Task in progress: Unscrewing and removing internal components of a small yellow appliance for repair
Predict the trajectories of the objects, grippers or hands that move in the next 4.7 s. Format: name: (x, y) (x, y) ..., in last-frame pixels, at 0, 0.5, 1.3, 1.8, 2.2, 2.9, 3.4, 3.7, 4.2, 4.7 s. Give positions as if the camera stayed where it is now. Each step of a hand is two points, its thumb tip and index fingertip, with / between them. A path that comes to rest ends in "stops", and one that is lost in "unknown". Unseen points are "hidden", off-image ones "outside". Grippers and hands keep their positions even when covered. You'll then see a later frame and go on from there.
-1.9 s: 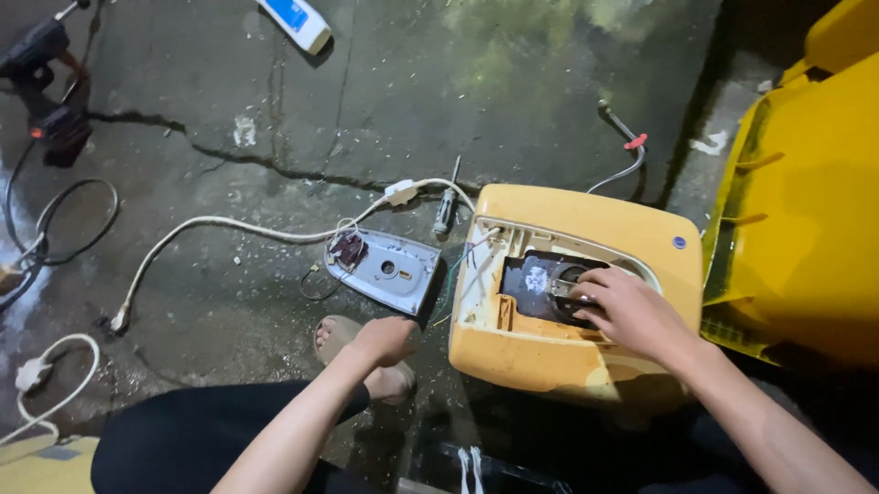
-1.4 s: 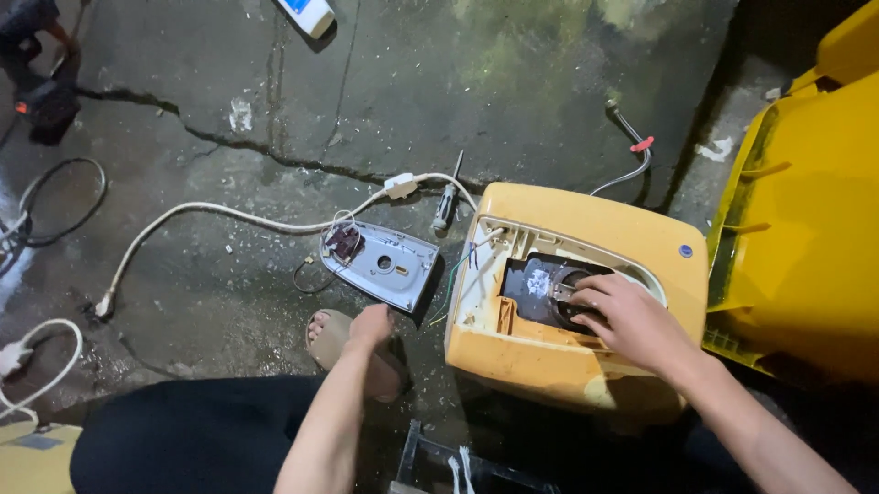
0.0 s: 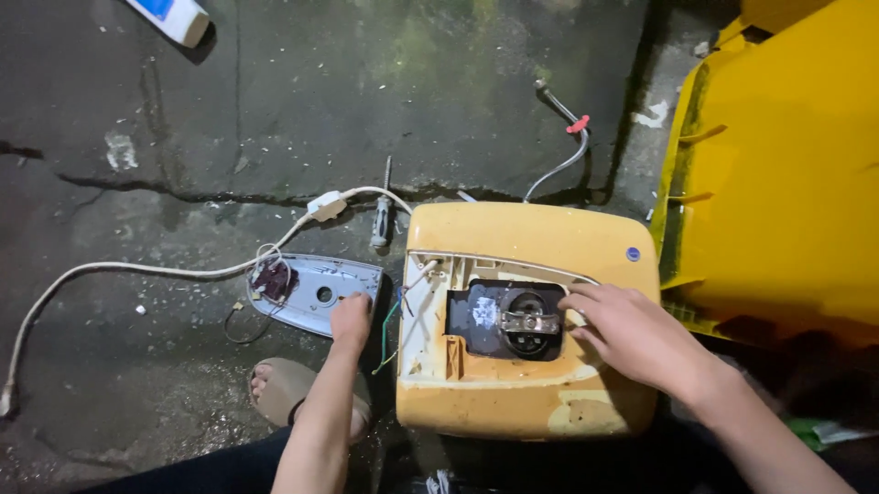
left hand: (367, 305)/(365, 308) (356, 300)/(358, 297) (345, 308)/(341, 302) (363, 318)/(360, 311) (341, 288)/(334, 275) (330, 277)/(329, 275) (281, 241)/(278, 235) (287, 268)/(289, 246) (317, 319)/(315, 312) (340, 328)/(340, 322)
right hand: (575, 332)/(568, 313) (583, 334)/(569, 306) (579, 335)/(567, 313) (569, 330)/(561, 305) (561, 327)/(555, 307) (558, 334)/(549, 309) (578, 346)/(579, 326) (589, 345)/(581, 311) (604, 357)/(591, 328) (594, 324)/(585, 297)

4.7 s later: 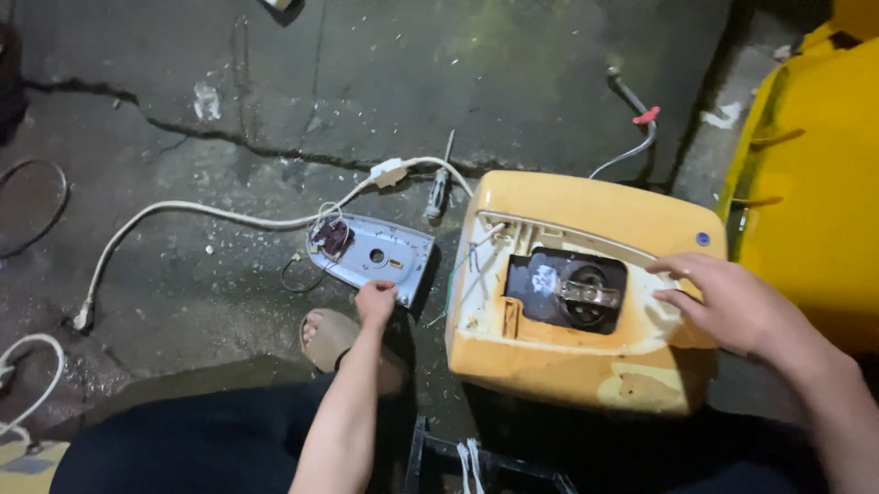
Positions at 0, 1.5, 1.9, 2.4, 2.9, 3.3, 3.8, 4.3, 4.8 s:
small metal bolt: hidden hidden hidden (421, 206) (622, 257) (637, 284) (618, 288) stops
left hand: (392, 293)/(391, 288) (387, 248)/(390, 248) (385, 260)/(386, 260) (411, 209)/(421, 212) (622, 252)/(628, 262) (569, 321)/(564, 302) (569, 309)/(562, 292) (580, 306)/(576, 273) (583, 307)/(579, 278)
right hand: (667, 296)/(658, 271) (667, 297)/(661, 274) (672, 305)/(663, 279) (631, 309)/(620, 281) (643, 268)/(636, 254) (645, 282)/(638, 271) (624, 296)/(620, 283) (629, 294)/(624, 275) (630, 298)/(629, 269)

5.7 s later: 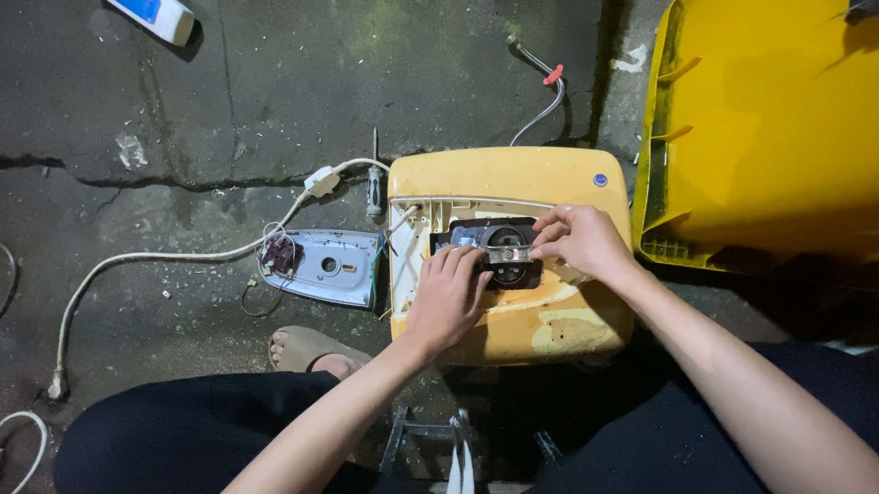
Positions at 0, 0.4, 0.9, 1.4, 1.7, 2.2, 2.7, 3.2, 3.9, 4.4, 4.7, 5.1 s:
metal socket wrench: hidden hidden hidden hidden (333, 266) (337, 267) (337, 260) (299, 212) (486, 228) (515, 230) hidden hidden
left hand: (491, 274)/(484, 251) (489, 274)/(483, 252) (489, 272)/(482, 250) (491, 272)/(484, 251) (468, 269)/(469, 247) (325, 281)/(318, 275) (333, 284)/(326, 272) (291, 232)/(291, 234) (490, 237)/(489, 216) (524, 228)/(528, 214) (537, 233)/(545, 227) (551, 271)/(555, 275)
right hand: (540, 257)/(537, 230) (540, 257)/(536, 228) (536, 256)/(538, 229) (528, 257)/(525, 225) (531, 257)/(527, 222) (532, 257)/(536, 223) (523, 255)/(527, 216) (568, 240)/(547, 231) (564, 247)/(554, 233) (574, 242)/(561, 226) stops

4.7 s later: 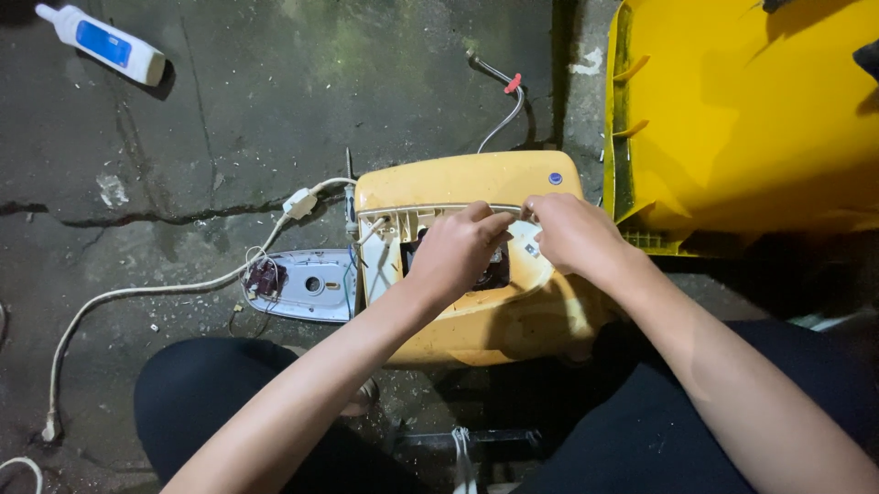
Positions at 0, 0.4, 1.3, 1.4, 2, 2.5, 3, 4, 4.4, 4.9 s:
left hand: (503, 231)/(511, 225) (518, 267)/(523, 270) (512, 268)/(523, 268) (509, 261)/(520, 257) (497, 224)/(502, 213) (507, 226)/(518, 227) (494, 222)/(503, 212) (510, 225)/(512, 222) (510, 251)/(523, 250) (496, 220)/(501, 208)
right hand: (541, 233)/(534, 219) (539, 232)/(535, 221) (532, 244)/(530, 230) (532, 244)/(532, 233) (527, 242)/(526, 235) (528, 247)/(529, 241) (524, 247)/(526, 239) (519, 256)/(530, 249) (530, 258)/(533, 247) (526, 251)/(527, 241)

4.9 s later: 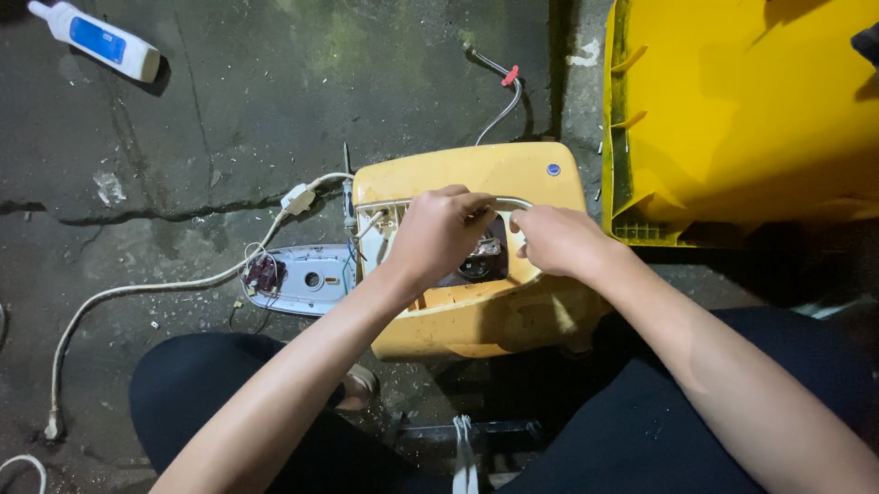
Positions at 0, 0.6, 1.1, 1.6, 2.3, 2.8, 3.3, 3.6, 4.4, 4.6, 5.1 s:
left hand: (490, 216)/(495, 204) (508, 226)/(514, 233) (490, 215)/(497, 204) (487, 217)/(494, 206) (503, 238)/(512, 234) (497, 251)/(508, 246) (499, 221)/(507, 211) (486, 219)/(492, 203) (493, 230)/(496, 222) (502, 232)/(511, 234) (506, 234)/(519, 227)

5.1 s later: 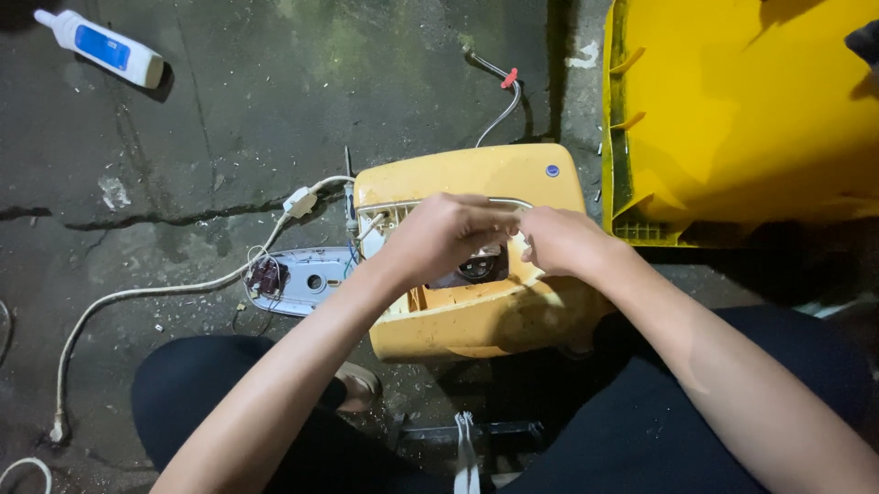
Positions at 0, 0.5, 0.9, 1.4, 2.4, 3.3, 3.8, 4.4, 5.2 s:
metal socket wrench: hidden hidden hidden hidden (464, 223) (462, 233) (466, 246) (452, 233) (477, 226)
left hand: (505, 234)/(519, 227) (488, 221)/(493, 207) (494, 220)/(498, 211) (504, 258)/(511, 265) (458, 213)/(467, 199) (452, 228)/(462, 222) (455, 260)/(451, 247) (455, 236)/(448, 232) (495, 244)/(485, 229)
right hand: (526, 259)/(532, 249) (526, 256)/(522, 239) (524, 257)/(521, 241) (530, 254)/(531, 233) (502, 259)/(505, 246) (498, 257)/(503, 246) (499, 256)/(504, 245) (501, 259)/(502, 246) (517, 240)/(517, 228)

